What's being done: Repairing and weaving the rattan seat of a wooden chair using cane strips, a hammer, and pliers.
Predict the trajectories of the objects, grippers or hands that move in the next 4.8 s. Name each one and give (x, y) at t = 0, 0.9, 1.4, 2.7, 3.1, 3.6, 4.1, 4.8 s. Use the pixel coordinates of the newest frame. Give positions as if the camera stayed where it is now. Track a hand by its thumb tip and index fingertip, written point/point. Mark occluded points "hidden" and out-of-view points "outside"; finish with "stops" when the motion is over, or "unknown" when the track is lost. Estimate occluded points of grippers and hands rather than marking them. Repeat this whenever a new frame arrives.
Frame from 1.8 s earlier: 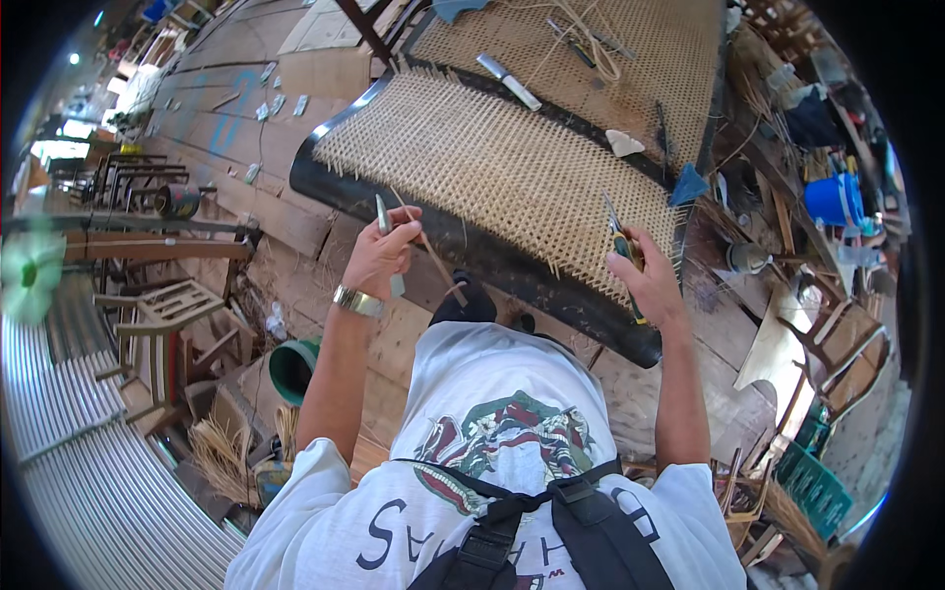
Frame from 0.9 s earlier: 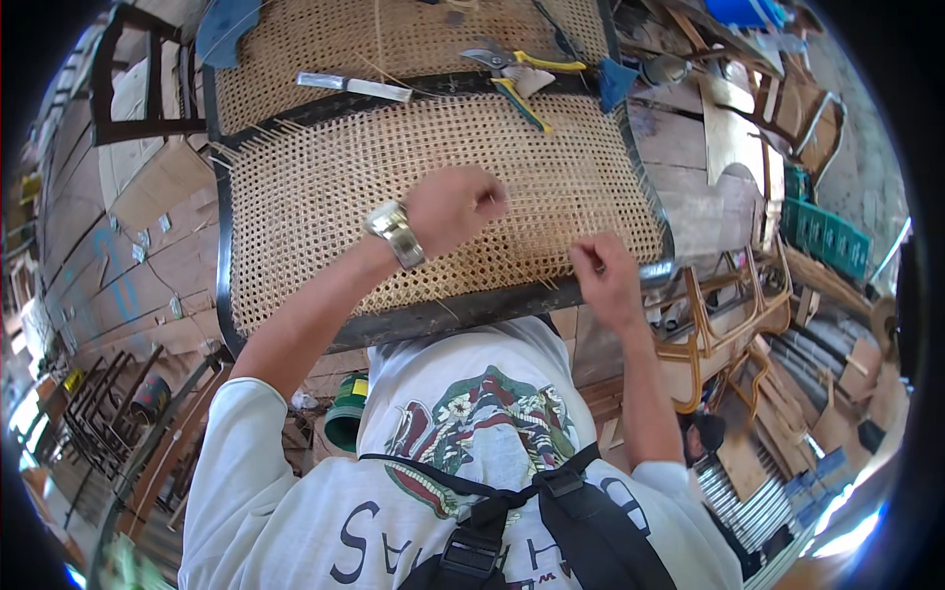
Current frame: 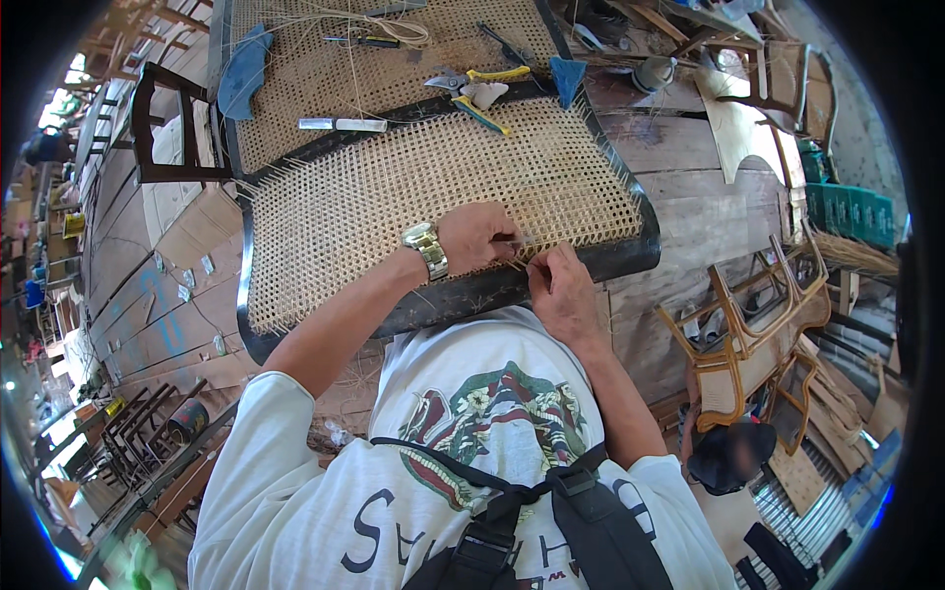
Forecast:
left hand: (505, 248)/(513, 239) (509, 260)/(515, 250) (505, 269)/(511, 257) (504, 255)/(495, 250) (502, 258)/(495, 246) (494, 258)/(495, 248) (496, 268)/(502, 258) (504, 261)/(502, 253)
right hand: (533, 270)/(538, 268) (538, 265)/(536, 256) (546, 266)/(542, 257) (547, 269)/(542, 263) (548, 267)/(542, 258) (525, 284)/(531, 272) (521, 273)/(527, 270) (538, 260)/(541, 236)

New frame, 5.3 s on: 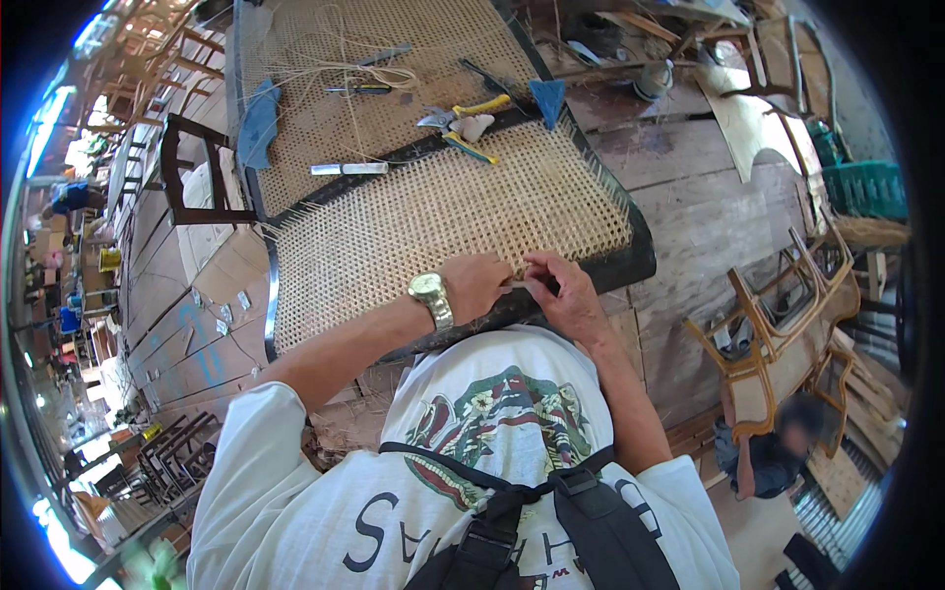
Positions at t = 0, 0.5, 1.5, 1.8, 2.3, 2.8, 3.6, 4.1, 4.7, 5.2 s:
black and yellow handled awl: (363, 90) (363, 90) (378, 91) (503, 55) (575, 238) (540, 225) (539, 224) (504, 291) (501, 294) (480, 258)
left hand: (504, 288)/(504, 280) (508, 280)/(496, 275) (435, 293)/(422, 285) (435, 285)/(418, 283) (496, 273)/(478, 266) (498, 275)/(480, 264) (503, 277)/(478, 267) (489, 267)/(477, 259) (491, 279)/(472, 271) (492, 272)/(473, 268)
right hand: (534, 283)/(532, 260) (526, 256)/(523, 246) (402, 89)/(401, 74) (519, 34)/(510, 36) (592, 163)/(590, 199) (535, 165)/(545, 201) (530, 172)/(542, 205) (474, 285)/(494, 294) (480, 312)/(487, 298) (447, 278)/(456, 269)

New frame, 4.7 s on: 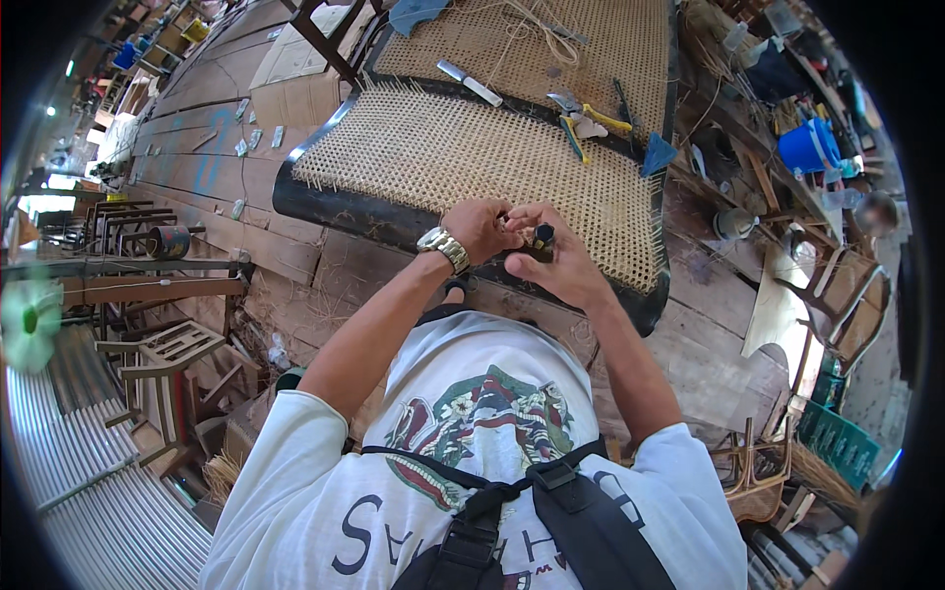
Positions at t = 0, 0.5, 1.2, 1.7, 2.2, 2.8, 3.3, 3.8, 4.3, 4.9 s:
black and yellow handled awl: (537, 237) (545, 193) (590, 218) (583, 217) (535, 234) (533, 243) (530, 251) (542, 100) (538, 85) (538, 85)
long thin cane strand: hidden hidden hidden hidden hidden hidden (503, 58) (503, 58) (512, 49) (496, 82)
left hand: (518, 240)/(506, 225) (521, 238)/(506, 225) (526, 241)/(510, 223) (525, 244)/(509, 225) (511, 228)/(506, 216) (512, 228)/(513, 228) (521, 242)/(509, 228) (467, 234)/(461, 233) (432, 221)/(433, 230) (434, 137)/(442, 149)
right hand: (510, 238)/(520, 236) (509, 188)/(519, 190) (610, 170)/(600, 212) (597, 174)/(592, 211) (502, 216)/(514, 237) (455, 182)/(470, 181) (517, 261)/(511, 238) (532, 103)/(545, 100) (500, 88)/(514, 90) (506, 118)/(508, 119)

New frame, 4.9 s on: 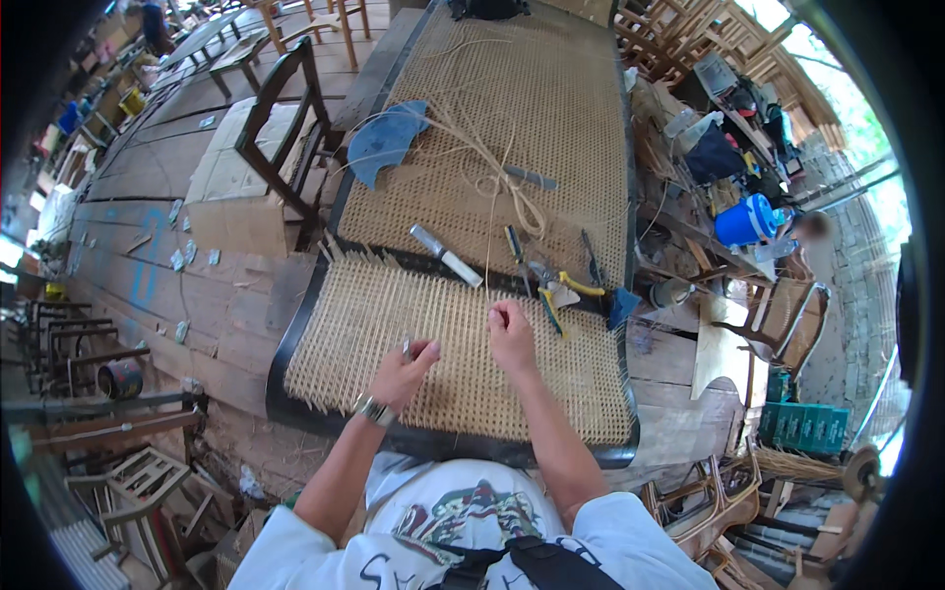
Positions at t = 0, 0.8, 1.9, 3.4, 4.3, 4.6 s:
flat silver metal weaving tool: (406, 350) (422, 328) (364, 433) hidden (212, 400) (209, 383)
long thin cane strand: (490, 273) (591, 451) (494, 444) (479, 444) (467, 452) (485, 441)
left hand: (436, 344)/(440, 349) (427, 294)/(438, 299) (383, 397)/(376, 395) (269, 355)/(265, 361) (240, 384)/(237, 389) (236, 369)/(230, 376)
right hand: (498, 309)/(499, 308) (657, 500)/(658, 504) (674, 397)/(675, 381) (610, 473)/(605, 471) (629, 470)/(624, 469) (666, 451)/(666, 449)

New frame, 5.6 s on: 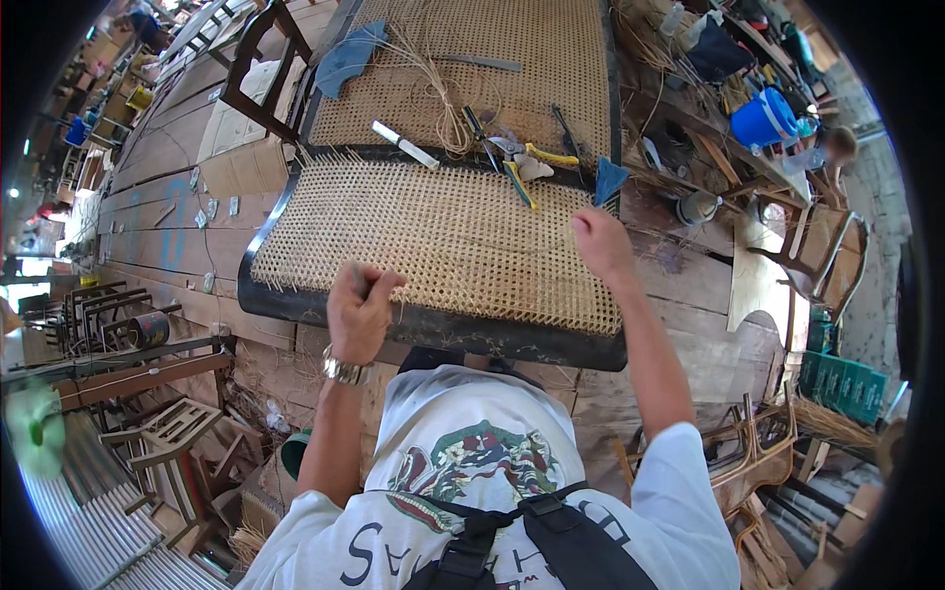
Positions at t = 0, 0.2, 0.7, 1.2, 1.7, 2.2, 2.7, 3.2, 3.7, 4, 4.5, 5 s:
flat silver metal weaving tool: (359, 283) (302, 308) (297, 300) (497, 221) (407, 290) (356, 331) (326, 356) (311, 367) (296, 378) (301, 375) hidden hidden
small blue triangular cloth: (608, 178) (608, 178) (620, 180) (525, 244) (738, 353) (651, 279) (532, 251) (522, 188) (522, 155) (467, 205) (477, 279) (448, 188)
long thin cane strand: (428, 289) (380, 304) (365, 305) hidden hidden hidden hidden hidden hidden hidden hidden hidden
left hand: (394, 274)/(387, 280) (333, 298)/(326, 305) (327, 293)/(323, 300) (506, 227)/(498, 226) (166, 301)/(160, 310) (249, 420)/(246, 422) (333, 357)/(327, 360) (305, 343)/(302, 343) (308, 377)/(301, 380) (314, 377)/(307, 378) (320, 352)/(320, 350) (322, 364)/(320, 356)
right hand: (580, 220)/(578, 217) (553, 191)/(554, 171) (615, 187)/(627, 172) (517, 241)/(522, 223) (743, 360)/(744, 343) (643, 273)/(644, 254) (539, 258)/(527, 247) (522, 190)/(521, 181) (513, 132)/(516, 135) (450, 195)/(477, 176) (466, 270)/(482, 260) (447, 190)/(452, 181)

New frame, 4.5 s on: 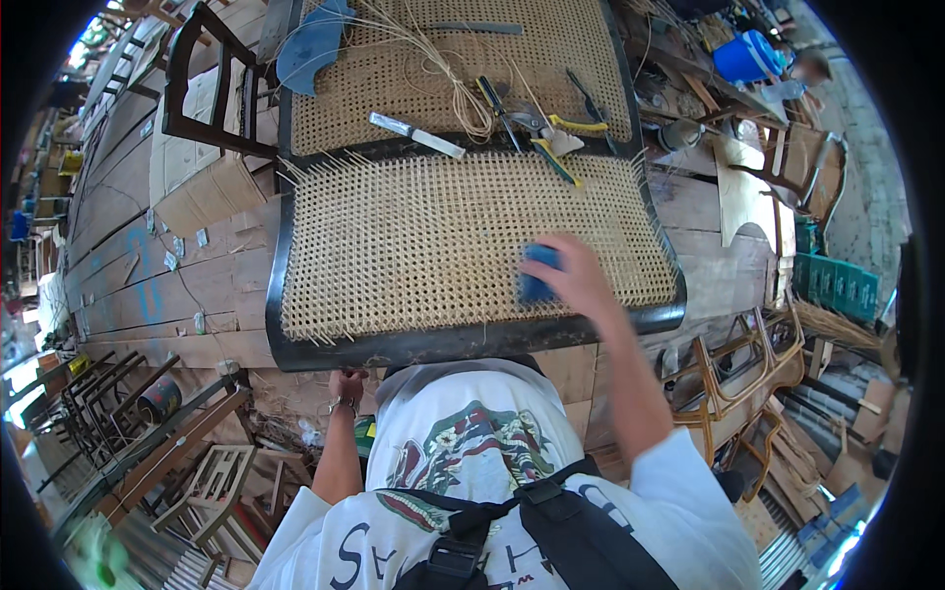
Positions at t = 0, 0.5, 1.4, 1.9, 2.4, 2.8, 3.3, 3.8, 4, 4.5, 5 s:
flat silver metal weaving tool: hidden hidden (339, 389) (276, 310) (494, 328) (454, 337) (407, 347) (362, 355) hidden hidden hidden
small blue triangular cloth: (539, 273) (472, 173) (478, 140) stops
pale beige lump: (564, 143) (564, 143) (564, 143) (564, 143) (564, 143) (574, 130) (584, 117) (575, 141) (566, 141) (616, 155) (522, 231)
long thin cane strand: hidden hidden hidden (504, 331) (535, 339) (433, 357) (436, 355) (451, 354) (438, 352) (434, 346) (508, 299)
left hand: (357, 369)/(355, 366) (359, 379)/(354, 370) (353, 401)/(345, 399) (301, 298)/(297, 305) (515, 327)/(506, 331) (382, 343)/(378, 351) (400, 335)/(389, 342) (394, 342)/(390, 347) (389, 336)/(387, 342) (371, 309)/(364, 317) (530, 311)/(511, 312)
right hand: (528, 267)/(538, 250) (471, 176)/(475, 164) (394, 214)/(395, 191) (644, 349)/(643, 349) (564, 347)/(559, 319) (574, 153)/(565, 129) (600, 130)/(599, 119) (623, 167)/(625, 167) (595, 142)/(611, 125) (630, 149)/(610, 145) (544, 289)/(520, 246)

